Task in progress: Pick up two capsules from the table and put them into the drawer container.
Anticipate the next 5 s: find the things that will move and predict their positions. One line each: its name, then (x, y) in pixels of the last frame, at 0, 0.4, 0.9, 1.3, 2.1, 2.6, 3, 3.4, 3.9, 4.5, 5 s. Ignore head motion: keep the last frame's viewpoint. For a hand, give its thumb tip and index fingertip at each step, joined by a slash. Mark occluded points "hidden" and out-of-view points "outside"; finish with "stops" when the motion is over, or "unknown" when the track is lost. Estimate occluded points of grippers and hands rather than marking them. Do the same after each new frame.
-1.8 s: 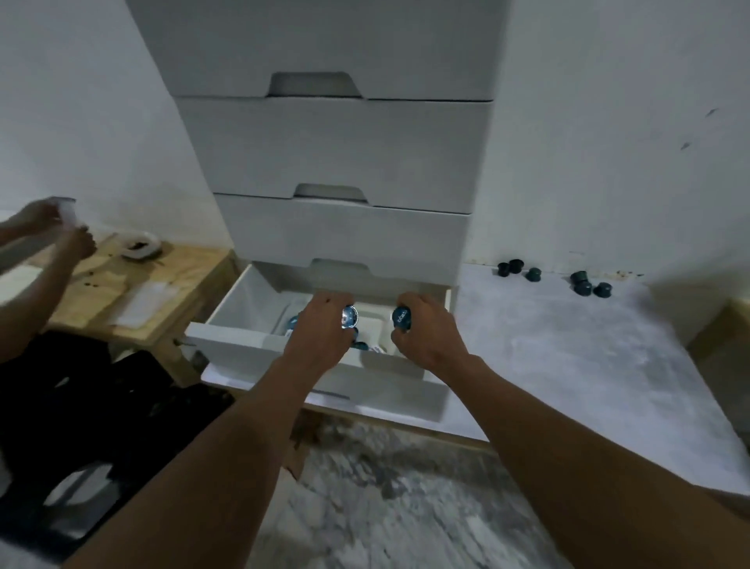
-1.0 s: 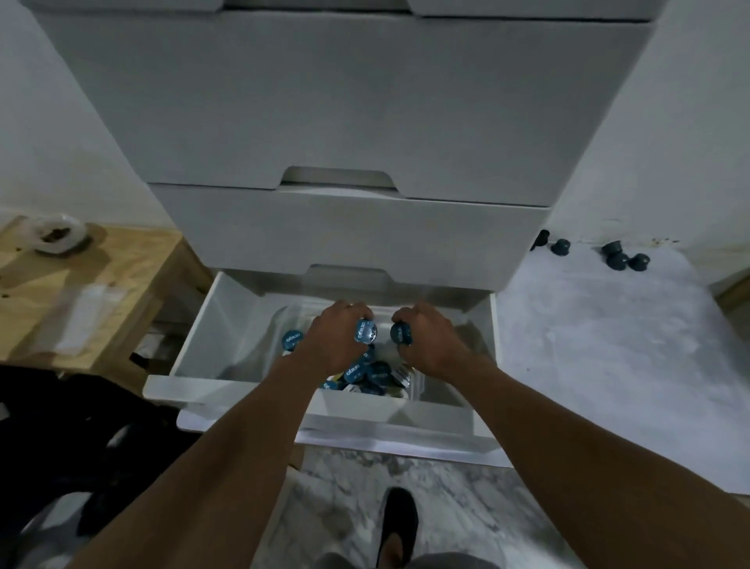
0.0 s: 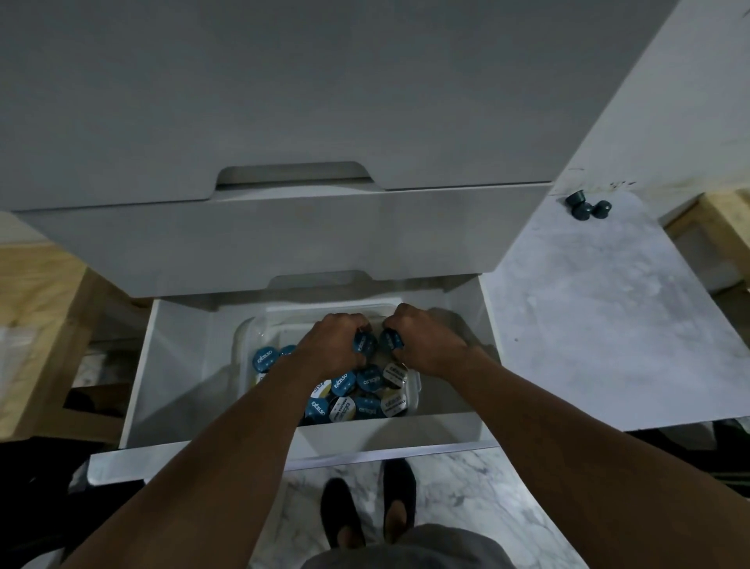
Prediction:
teal coffee capsule: (581, 211) (581, 211) (581, 211) (581, 211) (581, 211) (581, 211) (581, 211) (581, 211) hidden hidden (627, 202)
teal coffee capsule: (601, 209) (601, 209) (601, 209) (601, 209) (601, 209) (601, 209) (601, 209) (601, 209) (599, 208) (608, 212) (664, 199)
left hand: (365, 361)/(368, 327) (363, 342)/(370, 332) (361, 347)/(369, 327) (358, 312)/(354, 293) (623, 359)/(592, 331) outside/(739, 293) (702, 250)/(680, 243) (648, 203)/(635, 194) (598, 203)/(596, 193) (583, 210)/(581, 201) (646, 200)/(632, 190)
right hand: (395, 345)/(390, 329) (394, 342)/(393, 336) (398, 343)/(392, 333) (409, 319)/(413, 310) (652, 371)/(664, 355) outside (743, 268)/(734, 258) (673, 213)/(666, 198) (614, 202)/(600, 191) (624, 205)/(608, 200) (674, 200)/(672, 183)

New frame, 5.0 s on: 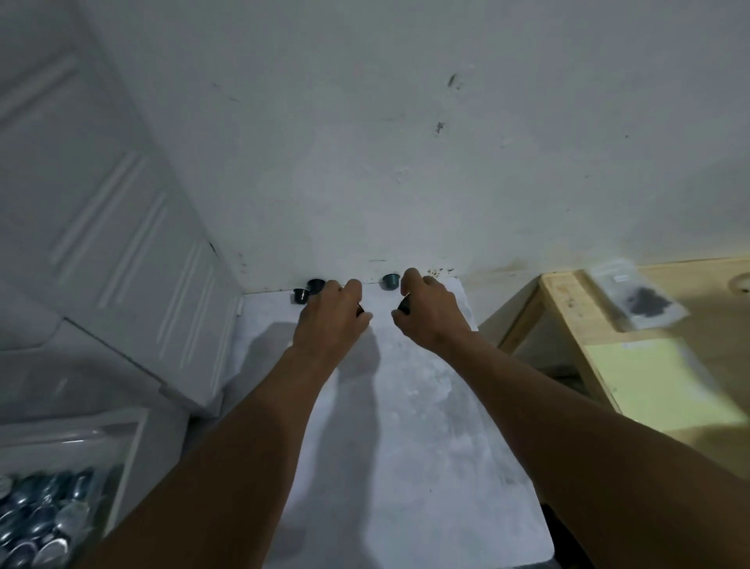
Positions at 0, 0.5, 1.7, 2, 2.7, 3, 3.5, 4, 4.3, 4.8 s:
teal coffee capsule: (359, 310) (319, 402) outside outside outside outside outside outside outside outside
teal coffee capsule: (404, 305) (373, 398) outside outside outside outside outside outside stops
left hand: (365, 311)/(353, 300) (327, 421)/(312, 390) outside outside outside outside outside outside outside outside
right hand: (400, 309)/(402, 290) (358, 418)/(372, 379) outside outside outside outside outside outside outside outside

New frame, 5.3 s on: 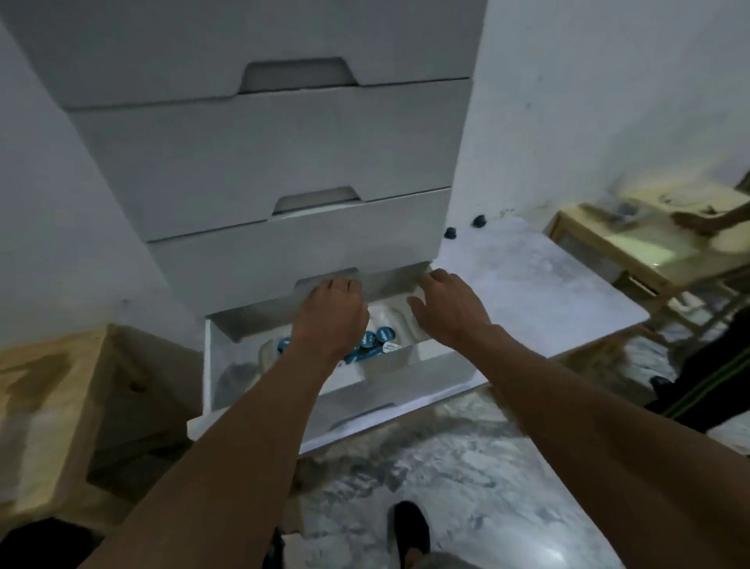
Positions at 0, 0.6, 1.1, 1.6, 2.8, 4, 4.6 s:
teal coffee capsule: (430, 236) (430, 236) (430, 236) hidden (436, 235) (527, 223) (495, 254)
teal coffee capsule: (450, 233) (450, 233) (450, 233) (450, 233) (455, 246) (518, 230) (441, 301)
left hand: (359, 300)/(349, 288) (533, 244)/(517, 235) (527, 245)/(519, 245) (479, 208)/(469, 205) (445, 235)/(440, 238) (533, 226)/(515, 216) (506, 257)/(487, 253)
right hand: (412, 295)/(418, 280) (570, 248)/(571, 240) (566, 235)/(561, 232) (511, 214)/(505, 210) (461, 230)/(459, 232) (561, 212)/(564, 209) (538, 259)/(520, 239)

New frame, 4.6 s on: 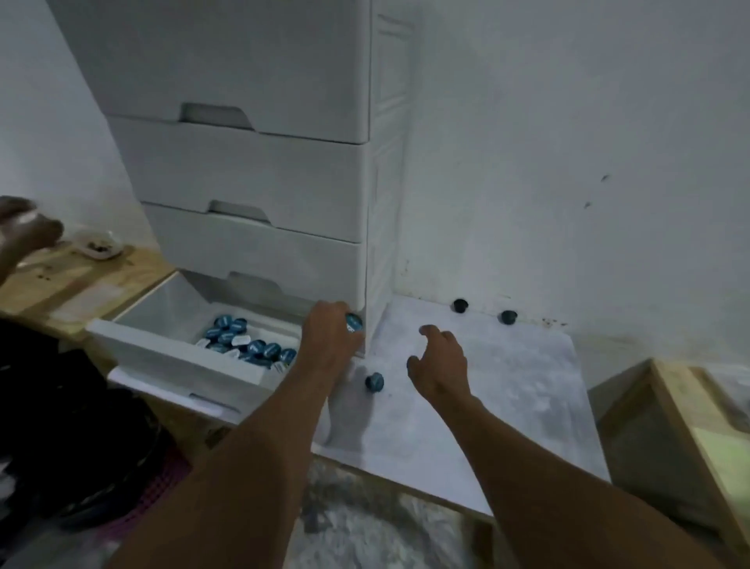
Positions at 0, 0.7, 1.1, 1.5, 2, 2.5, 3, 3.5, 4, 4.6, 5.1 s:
teal coffee capsule: (353, 321) (366, 378) (369, 384) (372, 391) (375, 398) (368, 326) (263, 320) (206, 317) (231, 311) (251, 324) (257, 326)
teal coffee capsule: (374, 382) (374, 382) (374, 382) (353, 338) (401, 357) (409, 306) (314, 312) (249, 323) (249, 312) (257, 319) (262, 321)
left hand: (361, 330)/(349, 317) (363, 380)/(359, 362) (358, 391)/(350, 383) unknown
right hand: (413, 356)/(418, 327) (394, 381)/(392, 357) (366, 364)/(367, 348) (344, 365)/(348, 352) (396, 383)/(393, 369) (387, 329)/(392, 318) (308, 327)/(312, 318) (266, 338)/(266, 324) (258, 331)/(256, 315) (262, 332)/(271, 318) (265, 331)/(274, 323)

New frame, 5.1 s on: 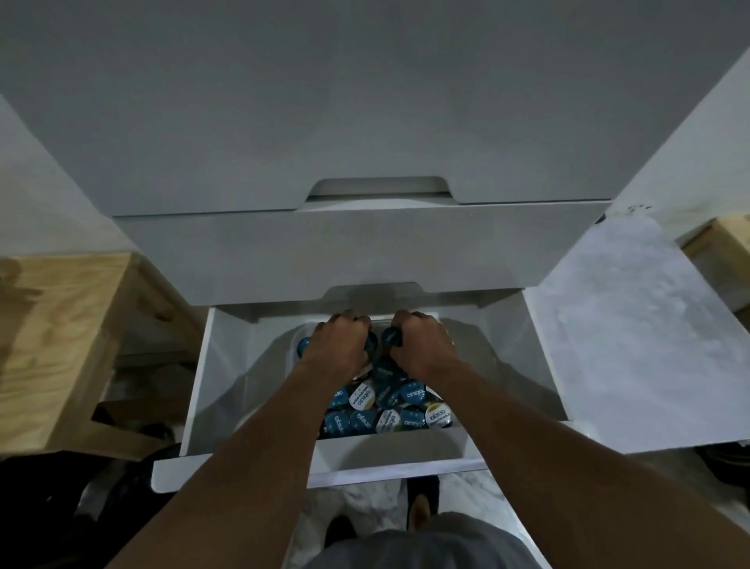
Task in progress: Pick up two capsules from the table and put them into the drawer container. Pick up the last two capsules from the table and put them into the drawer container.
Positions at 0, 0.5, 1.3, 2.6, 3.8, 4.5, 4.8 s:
teal coffee capsule: (544, 216) (544, 216) (544, 216) (544, 216) (546, 215) (573, 225) (633, 227)
white-lidded coffee capsule: (593, 215) (593, 215) (593, 215) (593, 215) (594, 217) (622, 221) (670, 221)
left hand: (363, 350)/(366, 324) (360, 343)/(367, 331) (347, 340)/(351, 327) (748, 273)/(726, 270) (561, 207)/(544, 213) (592, 216)/(582, 222) (665, 221)/(635, 211)
right hand: (395, 347)/(397, 331) (393, 341)/(393, 336) (396, 333)/(395, 327) outside (601, 212)/(609, 213) (632, 214)/(631, 210) (688, 223)/(688, 216)

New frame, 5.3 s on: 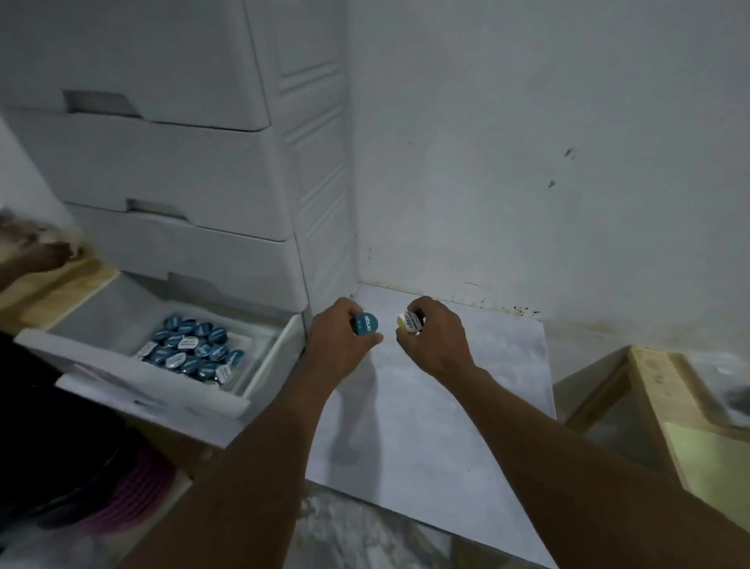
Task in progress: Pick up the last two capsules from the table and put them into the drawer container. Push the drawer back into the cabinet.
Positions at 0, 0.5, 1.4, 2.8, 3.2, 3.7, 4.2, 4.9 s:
teal coffee capsule: (364, 324) (176, 339) (187, 321) (230, 335) (229, 335) stops
white-lidded coffee capsule: (410, 321) (238, 331) (227, 331) (244, 337) (244, 337) (239, 337) (229, 339) (229, 339)
white plastic drawer: (170, 358) (170, 358) (170, 358) (170, 358) (170, 358) (170, 358) (170, 358) (187, 351)
left hand: (383, 336)/(364, 317) (180, 352)/(177, 321) (186, 327)/(194, 306) (220, 342)/(234, 321) (223, 335)/(231, 321) (197, 328)/(205, 320) (145, 322)/(155, 320) (86, 368)/(96, 353)
right hand: (399, 327)/(409, 315) (219, 349)/(227, 327) (211, 335)/(224, 318) (241, 342)/(250, 321) (242, 340)/(250, 323) (235, 335)/(250, 330) (188, 338)/(200, 347) (164, 394)/(166, 386)

